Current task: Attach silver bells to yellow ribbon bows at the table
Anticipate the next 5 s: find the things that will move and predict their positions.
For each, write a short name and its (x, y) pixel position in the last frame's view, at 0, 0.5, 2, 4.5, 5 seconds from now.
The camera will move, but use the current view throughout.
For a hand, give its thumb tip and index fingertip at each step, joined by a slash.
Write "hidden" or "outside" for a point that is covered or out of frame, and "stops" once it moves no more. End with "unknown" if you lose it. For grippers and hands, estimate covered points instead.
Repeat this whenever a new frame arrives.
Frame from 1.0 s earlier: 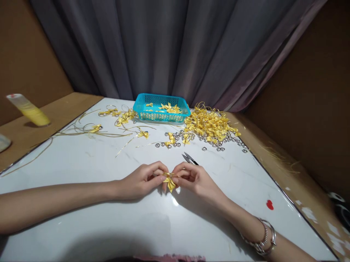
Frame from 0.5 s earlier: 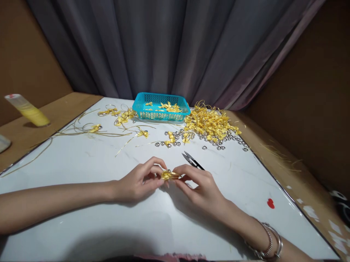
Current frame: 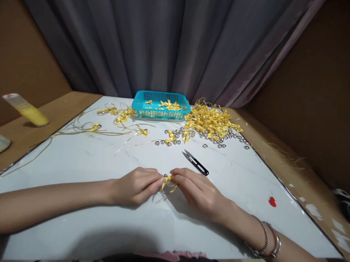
yellow ribbon bow with silver bell: (167, 181) (166, 187) (87, 98) (89, 118) (89, 118)
left hand: (160, 183)/(159, 193) (161, 183)/(159, 193) (86, 96)/(88, 101) unknown
right hand: (181, 184)/(169, 182) (171, 186)/(172, 189) (180, 155)/(182, 158) unknown

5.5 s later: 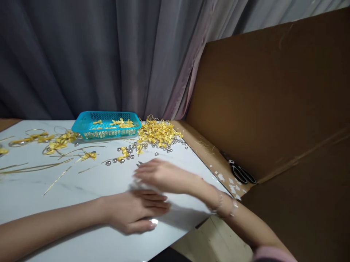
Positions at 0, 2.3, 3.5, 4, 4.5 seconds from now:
yellow thread spool: hidden (67, 141) (112, 180) (121, 188) (127, 181)
left hand: (154, 226)/(171, 213) (75, 113)/(88, 113) (130, 154)/(129, 150) (136, 155)/(133, 156) (134, 156)/(134, 153)

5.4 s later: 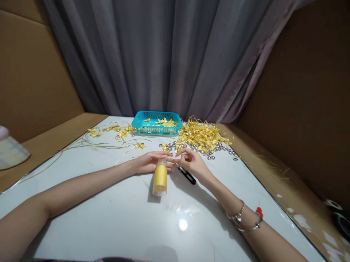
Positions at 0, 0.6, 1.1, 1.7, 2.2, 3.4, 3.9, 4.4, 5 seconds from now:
yellow thread spool: (160, 178) (165, 175) (165, 170) (165, 174) (164, 173) (157, 168) (156, 150) (113, 110) (28, 101)
left hand: (167, 158)/(173, 156) (168, 157)/(170, 156) (166, 153)/(166, 151) (167, 155)/(168, 155) (168, 153)/(166, 153) (161, 149)/(163, 146) (156, 130)/(154, 130) (113, 92)/(108, 94) outside
right hand: (175, 161)/(178, 157) (177, 155)/(180, 155) (170, 178)/(176, 183) (169, 175)/(182, 181) (163, 181)/(178, 190) (169, 162)/(173, 171) (171, 168)/(176, 171) (181, 157)/(187, 163) (195, 144)/(200, 152)

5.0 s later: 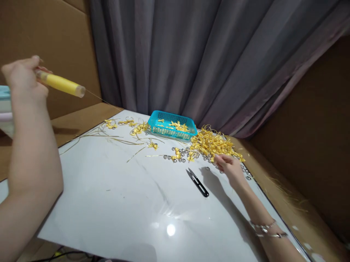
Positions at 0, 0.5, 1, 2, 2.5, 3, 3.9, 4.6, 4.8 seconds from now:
yellow thread spool: (62, 84) (69, 92) (137, 114) (140, 106) (137, 129) (143, 139) (142, 130) (134, 116) (135, 125)
black thread snips: (198, 183) (198, 183) (198, 183) (198, 183) (198, 183) (198, 183) (205, 198) (264, 195) (275, 180)
left hand: (39, 59)/(29, 61) (57, 64)/(50, 72) (150, 89)/(147, 92) (137, 78)/(136, 81) (157, 109)/(155, 110) (167, 121)/(165, 122) (160, 109)/(160, 109) (143, 98)/(142, 97) (149, 110)/(149, 109)
right hand: (214, 156)/(217, 165) (314, 191)/(316, 198) (174, 132)/(176, 126) (184, 155)/(182, 166) (224, 154)/(223, 159) (206, 177)/(207, 180) (219, 208)/(201, 189) (274, 185)/(246, 182) (288, 178)/(259, 174)

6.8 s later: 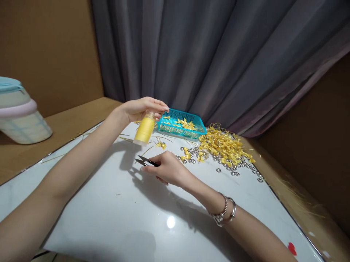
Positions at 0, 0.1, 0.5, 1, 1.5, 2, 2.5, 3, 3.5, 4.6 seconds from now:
yellow thread spool: (145, 130) (145, 128) (140, 128) (99, 117) (82, 112) (77, 105) stops
black thread snips: (148, 162) (145, 157) (140, 152) (202, 159) (259, 157) (267, 165) (262, 174) (259, 182) stops
left hand: (168, 112)/(168, 111) (168, 112)/(168, 111) (168, 112)/(168, 111) (99, 79)/(96, 80) (81, 90)/(69, 87) (109, 101)/(114, 89) (145, 187)/(156, 164) (144, 201)/(161, 185) (142, 193)/(155, 187) (146, 185)/(155, 179)
right hand: (145, 168)/(154, 176) (142, 164)/(152, 173) (136, 156)/(142, 166) (196, 160)/(195, 160) (256, 161)/(259, 164) (263, 171)/(266, 171) (261, 173)/(264, 173) (208, 176)/(206, 170) (155, 187)/(163, 188) (184, 219)/(169, 199)

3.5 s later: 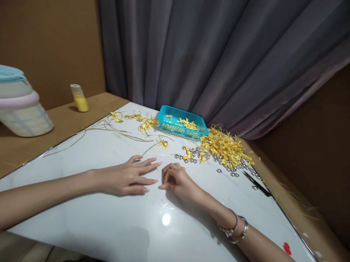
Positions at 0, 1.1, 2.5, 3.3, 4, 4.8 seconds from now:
length of thin yellow thread: hidden (172, 189) hidden (302, 173) (203, 94) (235, 79)
left hand: (145, 191)/(158, 186) (149, 183)/(158, 177) (271, 232)/(259, 207) (304, 170)/(288, 177) (196, 66)/(193, 79) (255, 36)/(230, 27)
right hand: (157, 186)/(166, 187) (189, 218)/(173, 198) (285, 210)/(288, 207) (316, 181)/(308, 181) (286, 219)/(275, 225) (234, 105)/(231, 134)

